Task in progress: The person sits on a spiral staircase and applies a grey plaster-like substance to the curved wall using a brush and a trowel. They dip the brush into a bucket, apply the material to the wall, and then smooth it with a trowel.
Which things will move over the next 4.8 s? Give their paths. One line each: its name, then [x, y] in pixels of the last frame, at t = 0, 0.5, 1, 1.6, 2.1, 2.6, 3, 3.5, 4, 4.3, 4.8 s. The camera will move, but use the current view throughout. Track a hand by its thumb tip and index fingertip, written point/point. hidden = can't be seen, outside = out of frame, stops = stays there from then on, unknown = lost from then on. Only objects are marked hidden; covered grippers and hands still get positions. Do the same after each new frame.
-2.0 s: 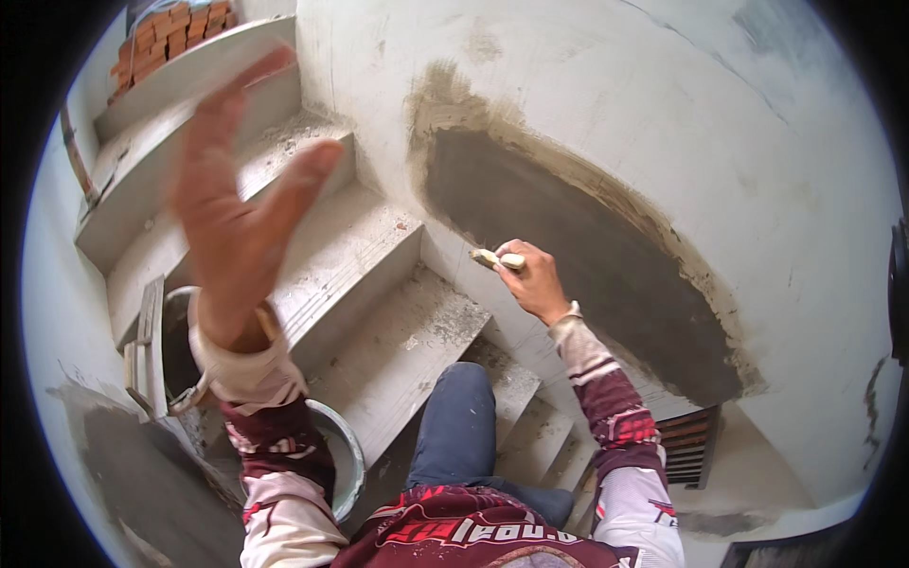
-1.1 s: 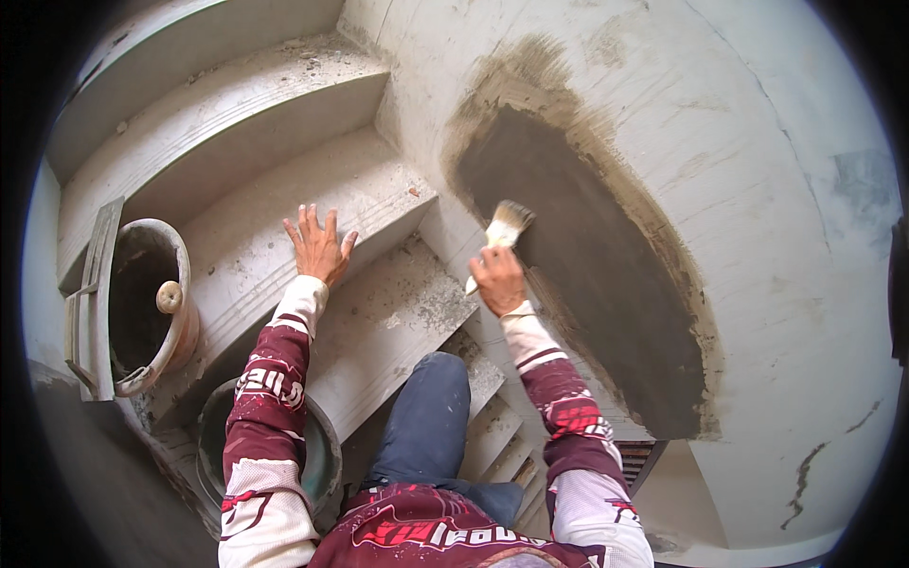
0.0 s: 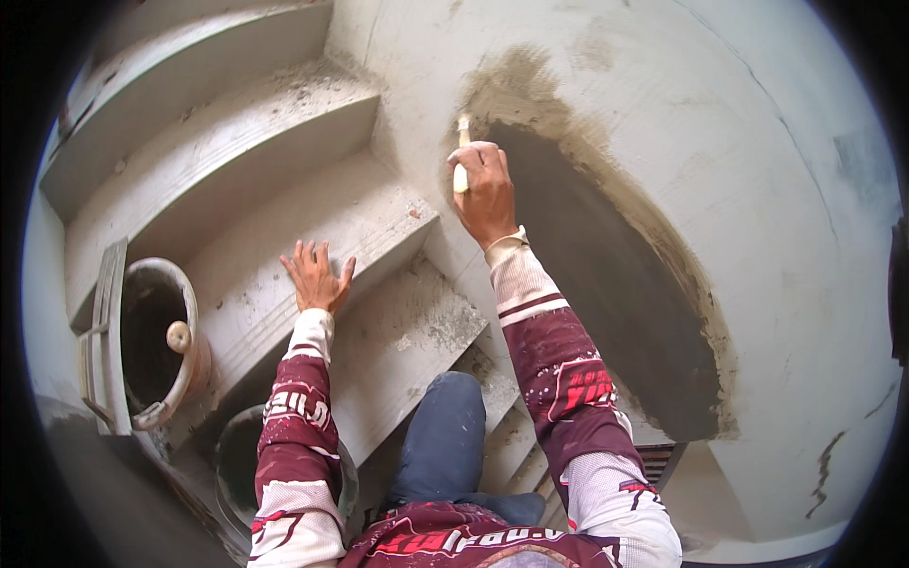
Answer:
paintbrush with pale wooden handle: [463, 149] [686, 328] [479, 122] [729, 424] [626, 250] [717, 421] [673, 327] [527, 379] [293, 459] [297, 461] [314, 448]
left hand: [350, 261]/[322, 244] [347, 263]/[320, 246] [341, 258]/[318, 243] [327, 255]/[309, 243] [332, 252]/[314, 239] [324, 252]/[305, 239] [327, 248]/[309, 236] [358, 265]/[341, 237] [251, 412]/[232, 388] [233, 433]/[210, 427] [219, 453]/[202, 453]
right hand: [464, 178]/[459, 168] [669, 327]/[669, 332] [467, 144]/[471, 133] [722, 422]/[720, 425] [608, 263]/[616, 266] [710, 419]/[712, 421] [658, 338]/[664, 343] [531, 384]/[536, 384] [295, 473]/[291, 462] [301, 472]/[299, 460] [313, 448]/[314, 436]

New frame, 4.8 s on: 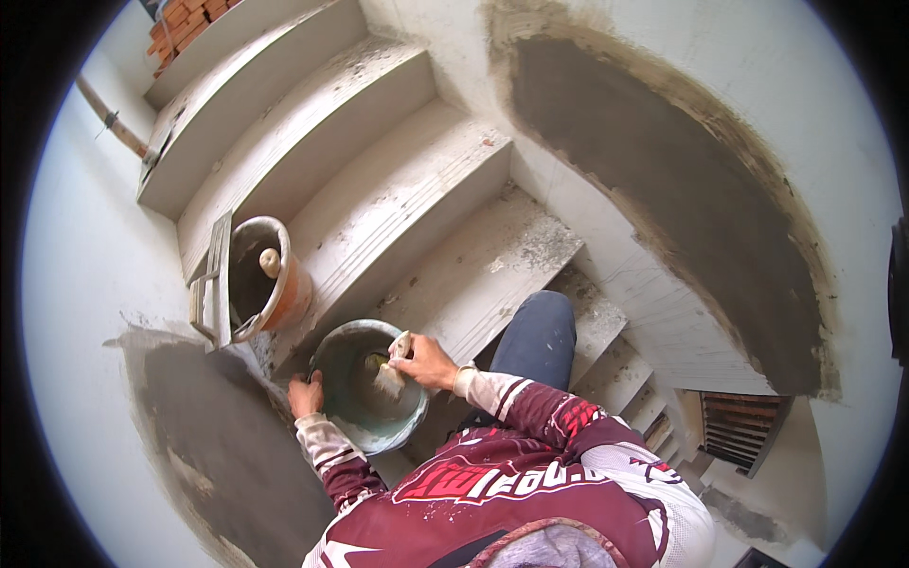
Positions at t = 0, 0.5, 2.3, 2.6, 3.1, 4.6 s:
paintbrush with pale wooden handle: [395, 361] [425, 319] [415, 335] [418, 337] [434, 333] [599, 122]
grey-green water bucket: [368, 386] [393, 353] [410, 332] stops
left hand: [317, 373]/[304, 376] [338, 331]/[331, 339] unknown
right hand: [392, 359]/[396, 350] [430, 311]/[433, 305] [422, 348]/[423, 344] [422, 348]/[425, 342] [432, 350]/[435, 342] [590, 154]/[600, 152]

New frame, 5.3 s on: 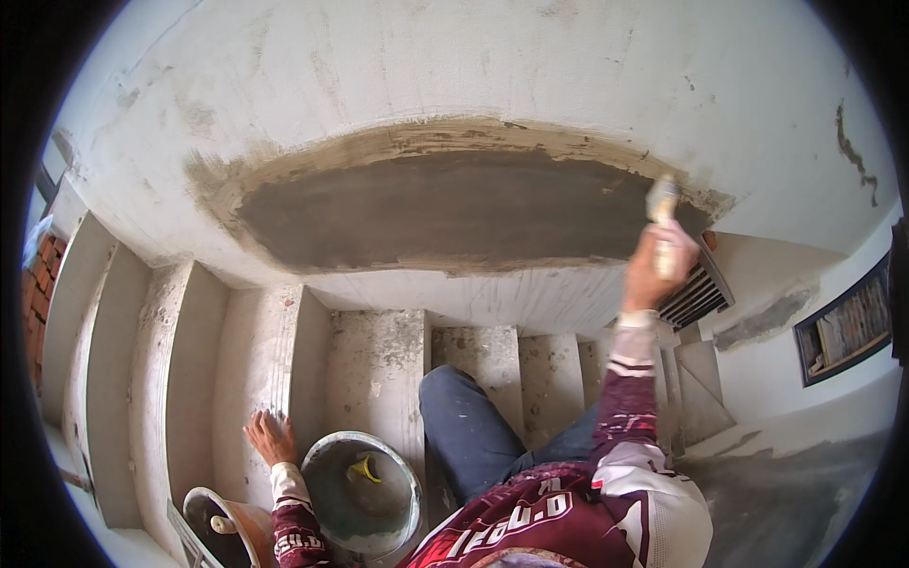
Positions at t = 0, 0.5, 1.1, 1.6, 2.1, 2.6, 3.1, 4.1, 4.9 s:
paintbrush with pale wooden handle: [663, 222] [387, 211] [718, 247] [716, 251] [433, 225] [642, 240] [590, 221] [729, 257] [717, 263]
right hand: [653, 230]/[658, 233] [396, 240]/[396, 239] [708, 251]/[711, 253] [704, 255]/[708, 255] [416, 267]/[420, 263] [646, 261]/[653, 257] [570, 235]/[577, 234] [730, 264]/[735, 266] [718, 274]/[723, 274]

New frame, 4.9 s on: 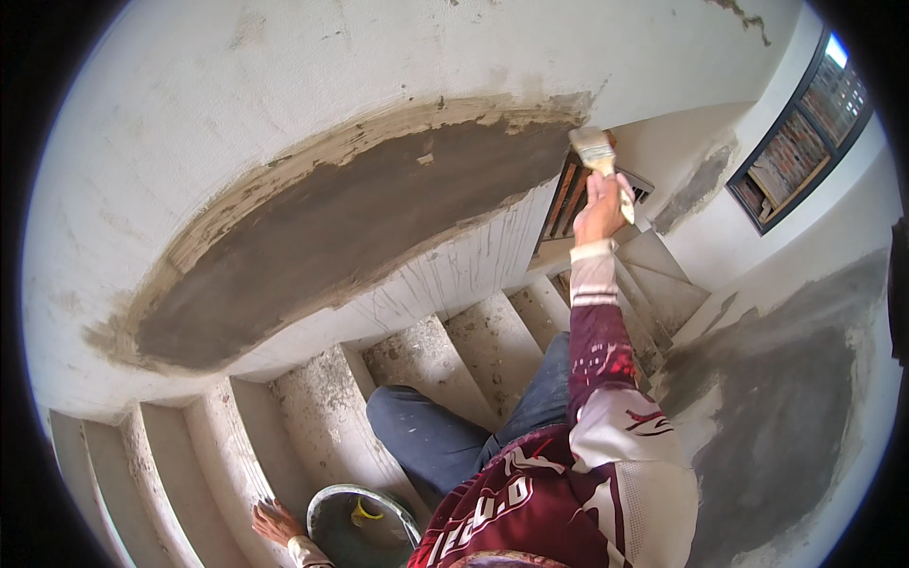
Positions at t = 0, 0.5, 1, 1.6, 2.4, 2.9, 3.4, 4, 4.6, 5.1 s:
paintbrush with pale wooden handle: [602, 168] [607, 162] [601, 171] [285, 301] [458, 241] [535, 211] [375, 302] [507, 234] [380, 310] [580, 200]
right hand: [608, 179]/[615, 175] [615, 174]/[620, 170] [601, 180]/[606, 177] [300, 328]/[295, 321] [450, 263]/[449, 263] [541, 227]/[545, 221] [370, 326]/[370, 323] [511, 247]/[511, 243] [389, 321]/[395, 315] [580, 210]/[587, 207]

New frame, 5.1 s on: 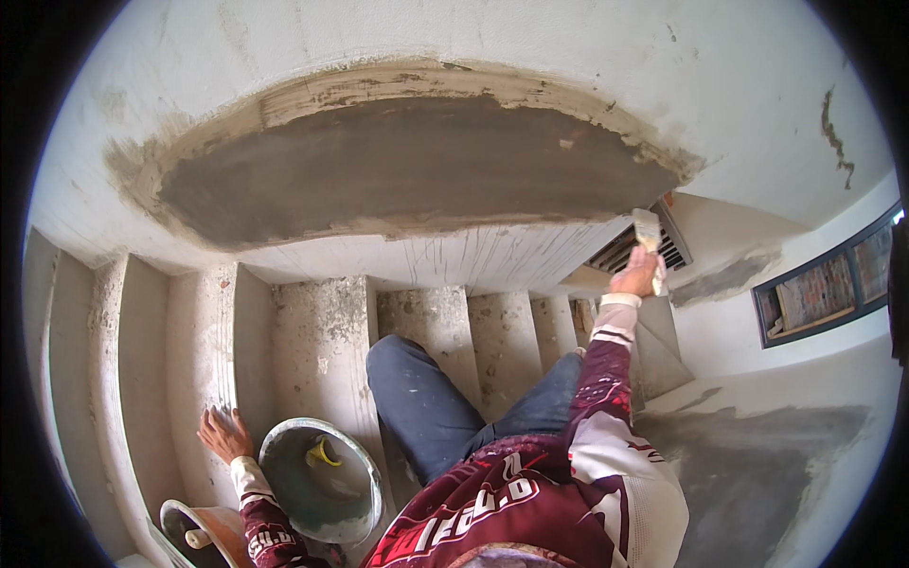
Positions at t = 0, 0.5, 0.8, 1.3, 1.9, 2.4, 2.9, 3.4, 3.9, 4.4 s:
paintbrush with pale wooden handle: [649, 244] [453, 256] [625, 245] [439, 261] [571, 245] [509, 240] [641, 242] [623, 247] [696, 209] [632, 255]
right hand: [646, 253]/[651, 253] [466, 271]/[473, 266] [633, 255]/[637, 253] [450, 273]/[459, 270] [560, 253]/[567, 250] [515, 264]/[517, 259] [632, 248]/[638, 248] [621, 254]/[625, 254] [702, 213]/[708, 212] [629, 259]/[633, 256]

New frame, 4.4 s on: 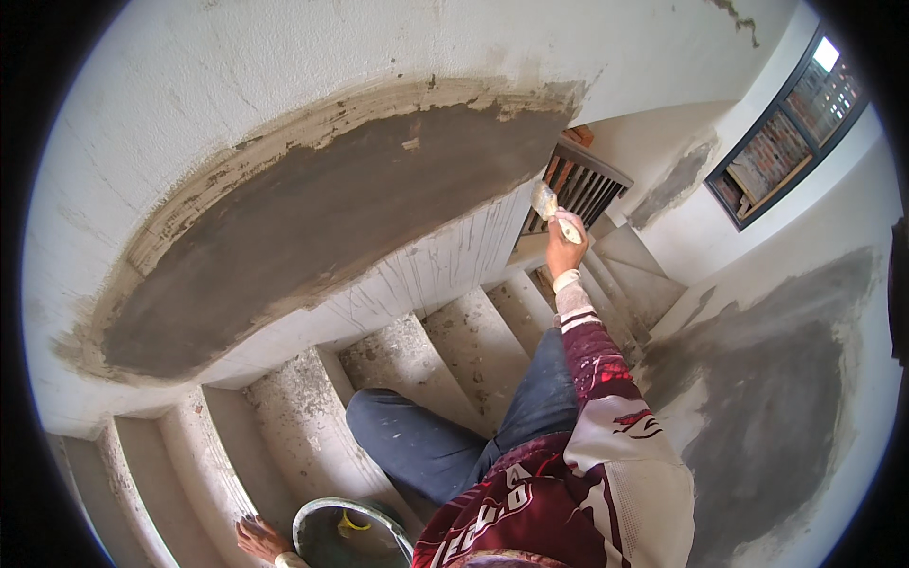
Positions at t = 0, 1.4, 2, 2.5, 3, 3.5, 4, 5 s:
paintbrush with pale wooden handle: [554, 212] [543, 220] [587, 148] [482, 197] [508, 210] [398, 275] [391, 280] [269, 340]
right hand: [552, 217]/[555, 212] [541, 227]/[546, 225] [581, 156]/[586, 152] [491, 222]/[496, 217] [499, 227]/[498, 226] [409, 297]/[409, 292] [385, 298]/[389, 302] [285, 358]/[278, 360]

